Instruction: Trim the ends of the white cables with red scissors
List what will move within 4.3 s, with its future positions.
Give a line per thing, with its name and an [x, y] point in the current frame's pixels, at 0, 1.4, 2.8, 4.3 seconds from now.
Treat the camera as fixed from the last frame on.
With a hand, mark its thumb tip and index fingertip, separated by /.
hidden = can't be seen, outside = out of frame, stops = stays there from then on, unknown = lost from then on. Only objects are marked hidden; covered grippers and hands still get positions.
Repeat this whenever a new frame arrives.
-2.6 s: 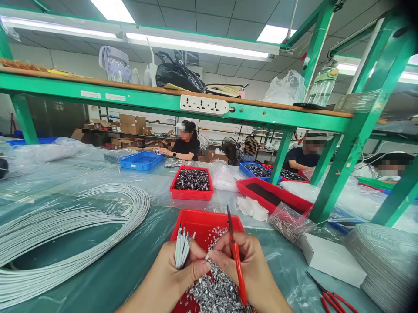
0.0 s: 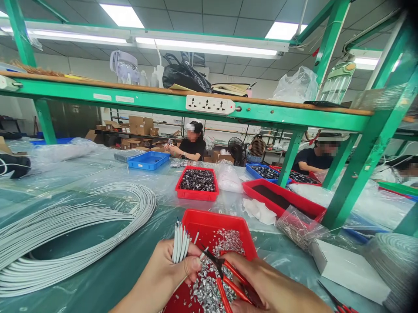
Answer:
red-handled scissors: [225, 276] [232, 251] [238, 258] [231, 277]
bundle of white cables: [180, 248] [192, 259] [192, 253] [182, 247]
left hand: [205, 254]/[200, 262] [223, 275]/[214, 284] [216, 266]/[215, 285] [213, 255]/[202, 265]
right hand: outside/[220, 261] [218, 252]/[225, 274] [208, 262]/[210, 267] [242, 297]/[223, 259]

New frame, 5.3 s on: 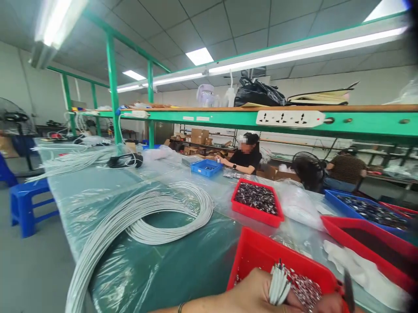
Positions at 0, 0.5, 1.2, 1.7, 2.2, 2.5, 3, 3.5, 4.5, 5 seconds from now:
bundle of white cables: [279, 285] [276, 289] [273, 295] outside outside outside outside outside outside outside

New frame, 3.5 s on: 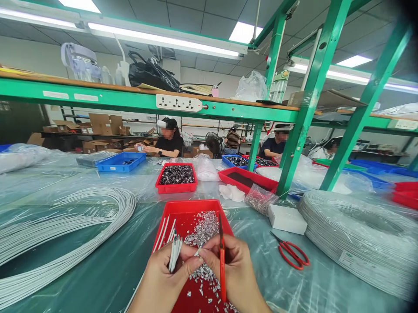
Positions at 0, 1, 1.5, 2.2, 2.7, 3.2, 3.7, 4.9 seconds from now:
red-handled scissors: [222, 257] [226, 263] [236, 269] [242, 273] [240, 281] [239, 286] [235, 287] [232, 259]
bundle of white cables: [175, 254] [179, 259] [179, 263] [183, 271] [186, 271] [185, 269] [185, 261] [187, 260]
left hand: [198, 255]/[199, 263] [200, 260]/[201, 268] [199, 263]/[203, 272] [202, 270]/[208, 279] [211, 274]/[201, 308] [212, 270]/[204, 299] [208, 265]/[201, 285] [213, 265]/[206, 274]
right hand: [195, 258]/[204, 258] [199, 262]/[206, 260] [211, 255]/[205, 255] [208, 278]/[210, 274] [204, 293]/[214, 280] [206, 287]/[213, 287] [205, 272]/[204, 282] [203, 268]/[213, 271]

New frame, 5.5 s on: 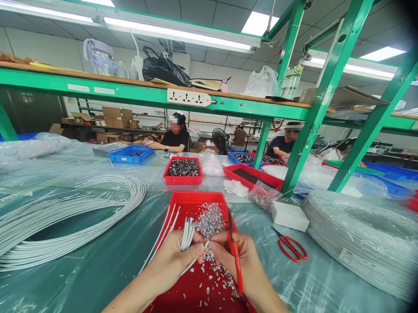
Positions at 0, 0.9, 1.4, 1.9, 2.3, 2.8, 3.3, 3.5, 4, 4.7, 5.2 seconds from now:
red-handled scissors: [234, 250] [219, 253] [234, 235] [222, 257] [221, 258] [222, 259] [241, 250] [220, 238] [226, 242] [222, 248] [227, 244]
left hand: [210, 242]/[203, 260] [203, 240]/[205, 247] [198, 224]/[205, 232] [206, 235]/[204, 240] [204, 236]/[200, 240] [202, 235]/[200, 247] [201, 234]/[200, 240] [201, 236]/[201, 240] [203, 238]/[201, 247] [201, 237]/[197, 250] [205, 238]/[201, 261]
right hand: [205, 250]/[210, 252] [220, 253]/[222, 258] [223, 238]/[224, 236] [223, 292]/[216, 240] [225, 273]/[217, 242] [227, 270]/[218, 241] [220, 251]/[223, 250] [200, 237]/[206, 237] [199, 238]/[205, 239] [199, 243]/[207, 248] [199, 252]/[209, 244]

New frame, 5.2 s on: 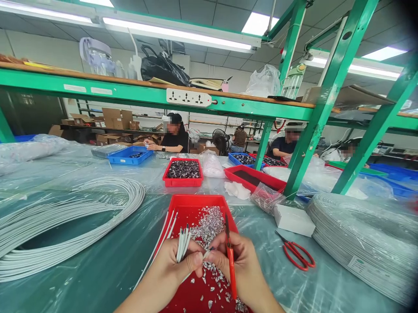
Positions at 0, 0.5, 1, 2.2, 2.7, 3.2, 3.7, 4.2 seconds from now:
red-handled scissors: [231, 255] [233, 254] [224, 241] [230, 263] [223, 248] [228, 248] [235, 258] [240, 247]
bundle of white cables: [183, 245] [182, 242] [177, 235] [184, 247] [186, 251] [184, 252] [187, 252] [183, 243]
left hand: [207, 249]/[202, 274] [204, 246]/[203, 258] [195, 229]/[198, 237] [204, 244]/[202, 264] unknown
right hand: [201, 264]/[211, 255] [202, 260]/[214, 259] [220, 262]/[217, 224] [231, 270]/[222, 259] [201, 255]/[219, 258] [202, 260]/[220, 259] [207, 275]/[206, 256] [213, 258]/[224, 261]

